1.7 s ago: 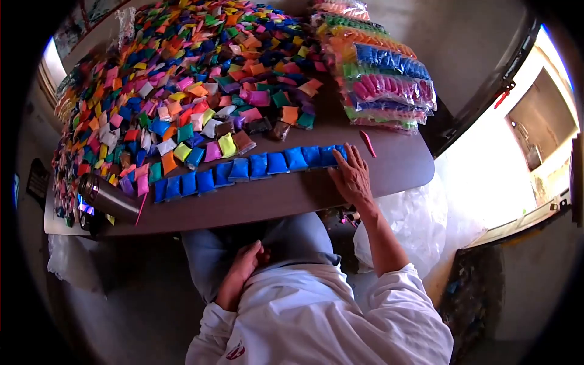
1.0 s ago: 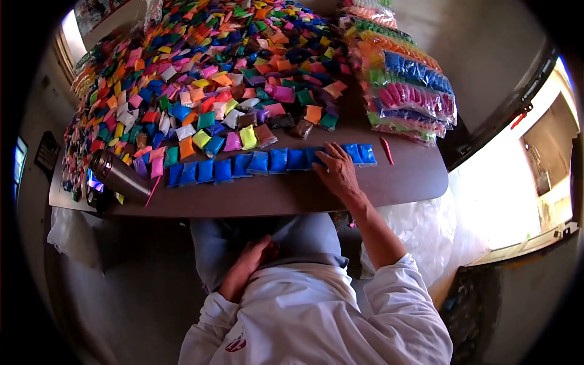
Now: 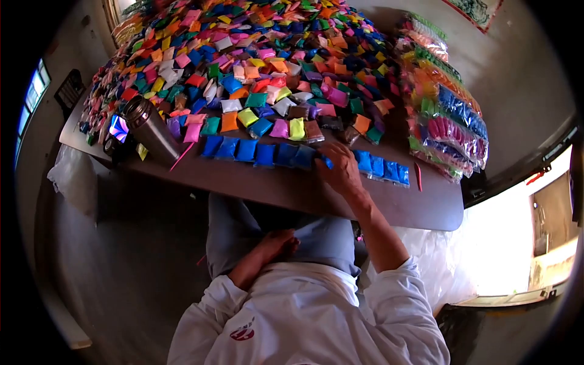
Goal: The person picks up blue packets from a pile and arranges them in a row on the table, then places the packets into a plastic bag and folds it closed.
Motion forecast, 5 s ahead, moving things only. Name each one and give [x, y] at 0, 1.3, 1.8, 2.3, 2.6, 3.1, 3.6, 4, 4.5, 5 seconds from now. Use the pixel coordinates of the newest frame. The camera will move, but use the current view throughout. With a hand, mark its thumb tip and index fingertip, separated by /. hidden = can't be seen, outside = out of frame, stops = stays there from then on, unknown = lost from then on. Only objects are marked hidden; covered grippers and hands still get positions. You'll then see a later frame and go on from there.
clear plastic bag: hidden hidden hidden [437, 257] [438, 262] [463, 219] [398, 200] [341, 206] [331, 197] [324, 211]
left hand: [290, 230]/[290, 240] [287, 232]/[287, 239] [296, 227]/[293, 237] [294, 225]/[290, 235] [293, 225]/[290, 235] [289, 226]/[287, 236] [291, 223]/[299, 243] [288, 212]/[315, 227] [274, 197]/[309, 221] [288, 209]/[302, 234]
right hand: [320, 162]/[323, 149] [287, 188]/[292, 185] [408, 257]/[407, 265] [430, 267]/[432, 270] [428, 266]/[428, 267] [488, 230]/[483, 224] [423, 214]/[415, 201] [397, 196]/[385, 179] [382, 200]/[378, 203] [372, 202]/[375, 194]

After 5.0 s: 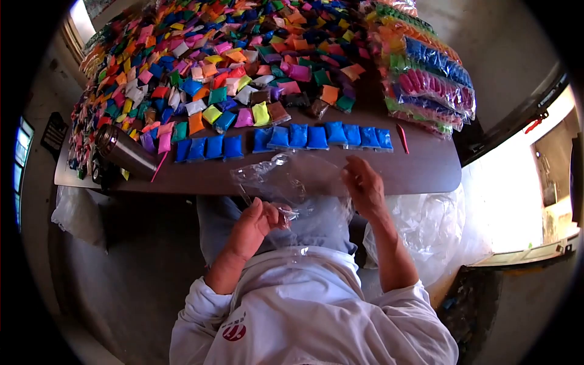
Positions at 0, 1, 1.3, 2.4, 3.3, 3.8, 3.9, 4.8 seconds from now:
clear plastic bag: [292, 193] [329, 154] [321, 184] [324, 189] [316, 196] [322, 203] [327, 220] [330, 229]
left hand: [251, 199]/[272, 222] [234, 200]/[256, 220] [228, 200]/[258, 216] [277, 222]/[281, 237] [272, 223]/[275, 237] [287, 228]/[290, 235] [292, 231]/[293, 235] [290, 237]/[286, 221]
right hand: [346, 175]/[348, 165] [382, 180]/[371, 181] [379, 192]/[374, 188] [395, 177]/[387, 178] [345, 209]/[342, 187] [323, 195]/[307, 216] [311, 210]/[302, 219] [301, 251]/[288, 232]

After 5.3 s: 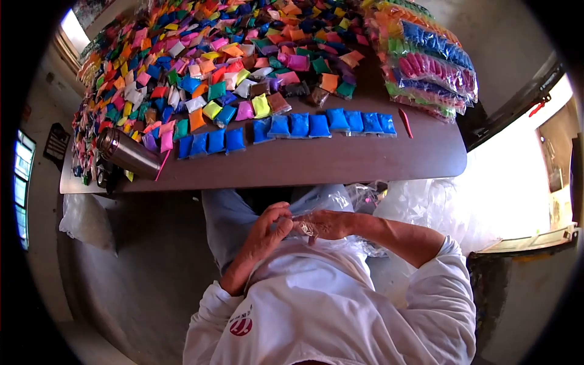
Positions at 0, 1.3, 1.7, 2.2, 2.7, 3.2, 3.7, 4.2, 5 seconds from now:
clear plastic bag: [338, 219] [319, 138] [305, 148] [304, 143] [309, 171] [320, 162] [321, 172] [317, 167] [309, 161]
left hand: [289, 222]/[289, 213] [258, 162]/[260, 162] [253, 161]/[255, 162] [267, 170]/[261, 166] [254, 172]/[258, 168] [265, 165]/[267, 158] [259, 173]/[262, 169] [255, 169]/[264, 171] [259, 174]/[267, 180]
right hand: [295, 223]/[293, 228] [267, 176]/[272, 169] [267, 184]/[273, 167] [265, 185]/[267, 175] [279, 182]/[276, 169] [294, 179]/[282, 166] [345, 173]/[344, 170] [342, 166]/[341, 161] [295, 126]/[280, 114]

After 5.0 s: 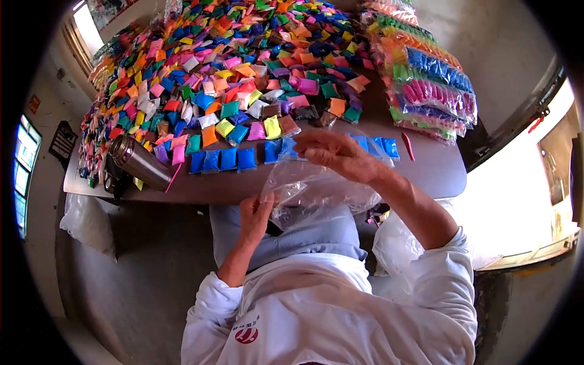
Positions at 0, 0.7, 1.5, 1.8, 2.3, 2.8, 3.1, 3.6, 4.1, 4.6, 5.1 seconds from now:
clear plastic bag: [319, 182] [328, 188] [340, 194] [325, 191] [310, 198] [324, 191] [320, 186] [328, 189] [317, 177] [314, 183] [321, 190]
left hand: [271, 193]/[277, 199] [290, 200]/[290, 208] [273, 199]/[281, 210] [262, 194]/[269, 207] [259, 194]/[266, 205] [270, 193]/[274, 205] [270, 193]/[275, 203] [274, 191]/[278, 197] [273, 191]/[274, 195] [266, 187]/[271, 188] [271, 193]/[273, 192]
right hand: [310, 150]/[295, 138] [276, 168]/[289, 170] [388, 138]/[376, 142] [404, 126]/[404, 115] [358, 201]/[355, 196] [358, 215]/[356, 199] [333, 206]/[330, 195] [307, 214]/[292, 196] [298, 217]/[278, 196] [299, 201]/[293, 194] [332, 190]/[333, 184]

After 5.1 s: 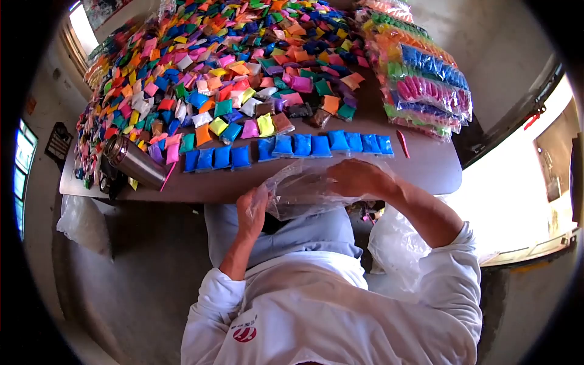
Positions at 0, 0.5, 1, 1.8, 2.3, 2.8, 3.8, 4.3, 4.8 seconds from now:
clear plastic bag: [315, 187] [320, 181] [327, 198] [327, 199] [325, 199] [324, 193] [318, 193] [318, 187] [314, 185]
pair of blue packets: [377, 144] [377, 144] [377, 144] [371, 141] [367, 139] [357, 222] [285, 198] [279, 190] [276, 193]
left hand: [265, 191]/[267, 190] [262, 187]/[266, 194] [265, 192]/[267, 200] [264, 194]/[267, 200] [265, 197]/[267, 197] [267, 197]/[268, 199] [266, 194]/[268, 193] [261, 176]/[267, 182] [267, 185]/[269, 182]
right hand: [326, 187]/[326, 181] [325, 228]/[314, 219] [393, 156]/[392, 138] [382, 142]/[381, 128] [376, 147]/[375, 129] [372, 236]/[361, 203] [291, 204]/[289, 189] [286, 194]/[286, 178] [284, 202]/[284, 187]

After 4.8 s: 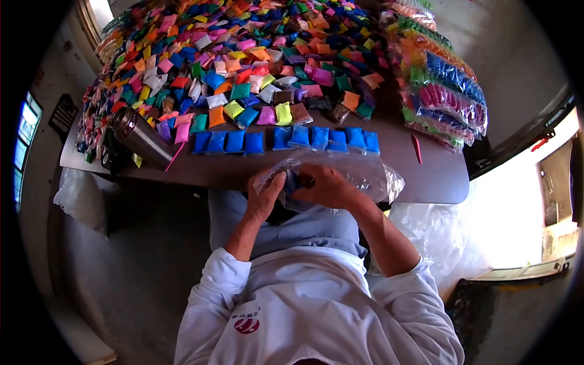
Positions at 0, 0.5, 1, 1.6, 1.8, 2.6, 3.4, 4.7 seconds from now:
pair of blue packets: [363, 140] [363, 140] [363, 140] [366, 140] [363, 134] [414, 135] [316, 181] [313, 181]
left hand: [284, 175]/[284, 172] [291, 179]/[286, 177] stops
right hand: [299, 194]/[300, 179] [321, 210]/[317, 198] [378, 149]/[376, 130] [378, 146]/[378, 129] [372, 138]/[372, 122] [417, 147]/[411, 133] [317, 189]/[327, 170] [356, 135]/[354, 124]

